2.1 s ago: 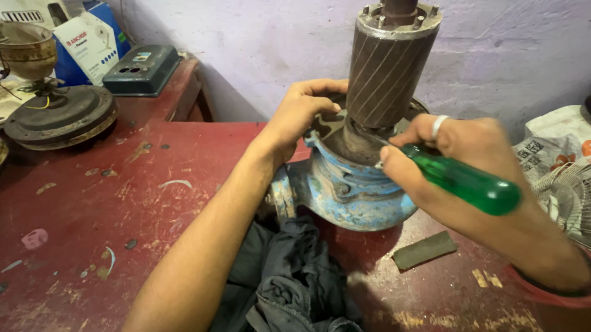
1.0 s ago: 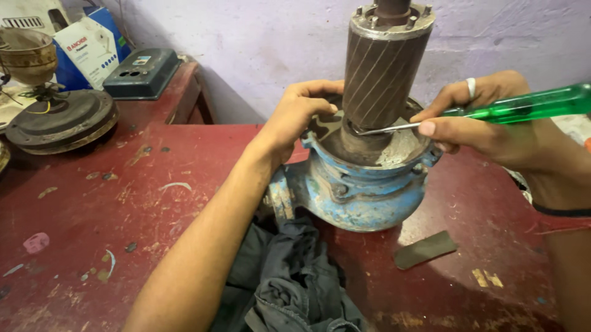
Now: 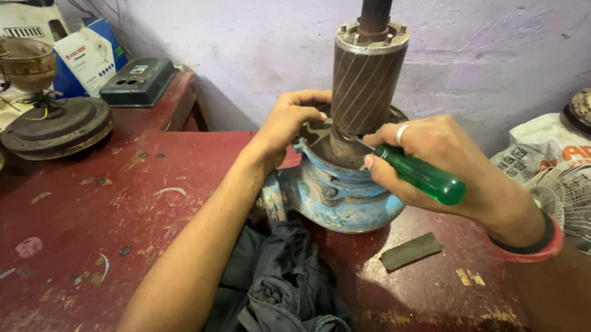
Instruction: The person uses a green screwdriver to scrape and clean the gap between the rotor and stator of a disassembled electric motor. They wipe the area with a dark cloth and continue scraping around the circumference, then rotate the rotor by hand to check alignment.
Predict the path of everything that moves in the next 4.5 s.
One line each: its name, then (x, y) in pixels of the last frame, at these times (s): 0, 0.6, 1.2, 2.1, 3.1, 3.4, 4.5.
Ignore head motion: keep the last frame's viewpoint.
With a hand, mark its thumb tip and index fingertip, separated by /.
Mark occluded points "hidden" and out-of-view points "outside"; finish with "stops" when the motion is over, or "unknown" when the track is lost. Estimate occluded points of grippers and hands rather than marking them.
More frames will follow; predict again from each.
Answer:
green-handled screwdriver: (402, 165) (430, 150) (390, 178) (402, 164) (435, 164) (421, 165) (394, 176)
right hand: (374, 159)/(373, 140) (381, 155)/(372, 138) (366, 177)/(371, 154) (370, 165)/(370, 142) (381, 151)/(379, 155) (376, 145)/(375, 143) (358, 168)/(362, 163)

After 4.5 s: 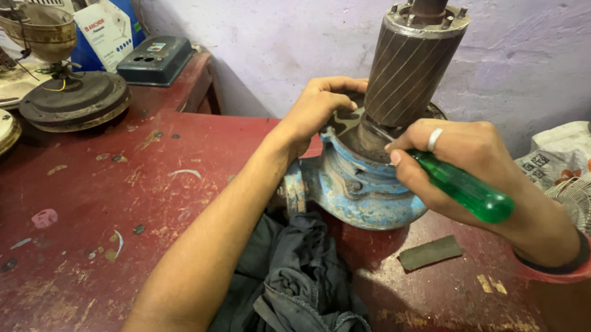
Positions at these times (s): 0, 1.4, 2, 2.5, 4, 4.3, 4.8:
green-handled screwdriver: (436, 172) (432, 170) (436, 170) (441, 176) (478, 104) (485, 121) (470, 112)
left hand: (352, 106)/(371, 92) (352, 105)/(371, 90) (352, 105)/(371, 91) (353, 106)/(372, 91) (349, 111)/(370, 86) (353, 107)/(364, 106) (345, 113)/(357, 105)
right hand: (397, 160)/(400, 155) (392, 161)/(399, 161) (393, 158)/(396, 159) (394, 162)/(398, 162) (441, 93)/(450, 87) (454, 107)/(469, 99) (447, 108)/(453, 98)

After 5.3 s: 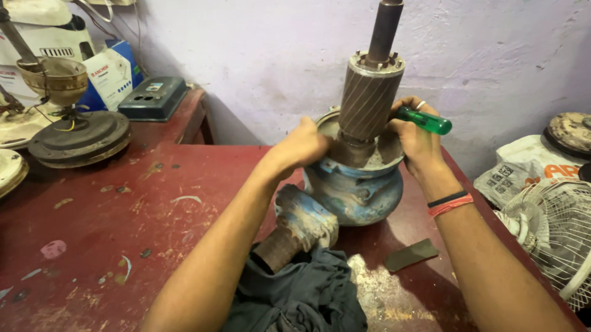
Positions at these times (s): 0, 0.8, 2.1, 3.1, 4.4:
green-handled screwdriver: (414, 116) (412, 116) (411, 116) (427, 145) (418, 151)
left hand: (327, 141)/(309, 131) (319, 131)/(321, 136) (321, 142)/(335, 127) (318, 136)/(331, 120) (318, 135)/(331, 109)
right hand: (391, 124)/(395, 110) (390, 121)/(397, 110) (390, 119)/(389, 113) (386, 151)/(385, 143) (378, 149)/(377, 146)

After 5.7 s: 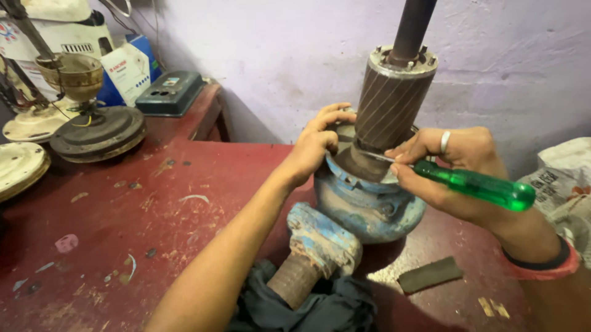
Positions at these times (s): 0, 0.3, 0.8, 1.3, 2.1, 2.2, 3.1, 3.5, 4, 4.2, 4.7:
green-handled screwdriver: (447, 177) (444, 183) (438, 198) (429, 195) (456, 184) (455, 184) (450, 180) (454, 182) (459, 187) (447, 185) (445, 185)

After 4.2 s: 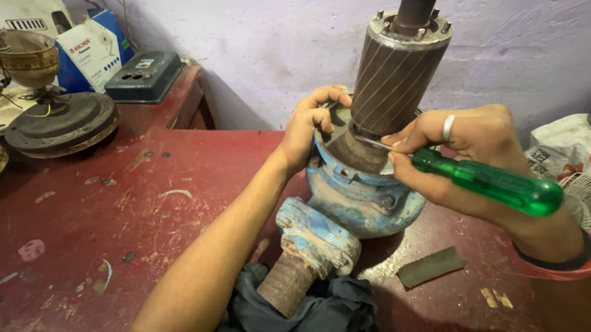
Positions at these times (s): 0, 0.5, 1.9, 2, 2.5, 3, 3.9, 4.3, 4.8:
green-handled screwdriver: (456, 172) (455, 172) (465, 173) (451, 171) (449, 170) (436, 174) (424, 166) (444, 174) (454, 163)
right hand: (399, 157)/(404, 153) (396, 157)/(402, 150) (400, 156)/(403, 152) (389, 155)/(394, 149) (391, 151)/(401, 144) (397, 151)/(409, 150) (387, 158)/(395, 140) (395, 179)/(393, 160) (405, 157)/(408, 141)

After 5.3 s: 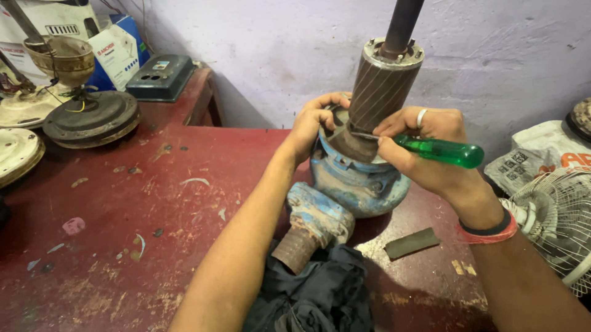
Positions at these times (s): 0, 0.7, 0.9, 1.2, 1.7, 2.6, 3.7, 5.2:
green-handled screwdriver: (417, 146) (411, 158) (406, 158) (415, 160) (446, 147) (435, 157) (438, 146) (408, 160)
right hand: (383, 138)/(383, 133) (379, 146)/(381, 140) (378, 146)/(379, 138) (379, 152)/(378, 145) (401, 144)/(405, 139) (401, 160)/(396, 146) (395, 142)/(391, 133) (380, 149)/(381, 141)

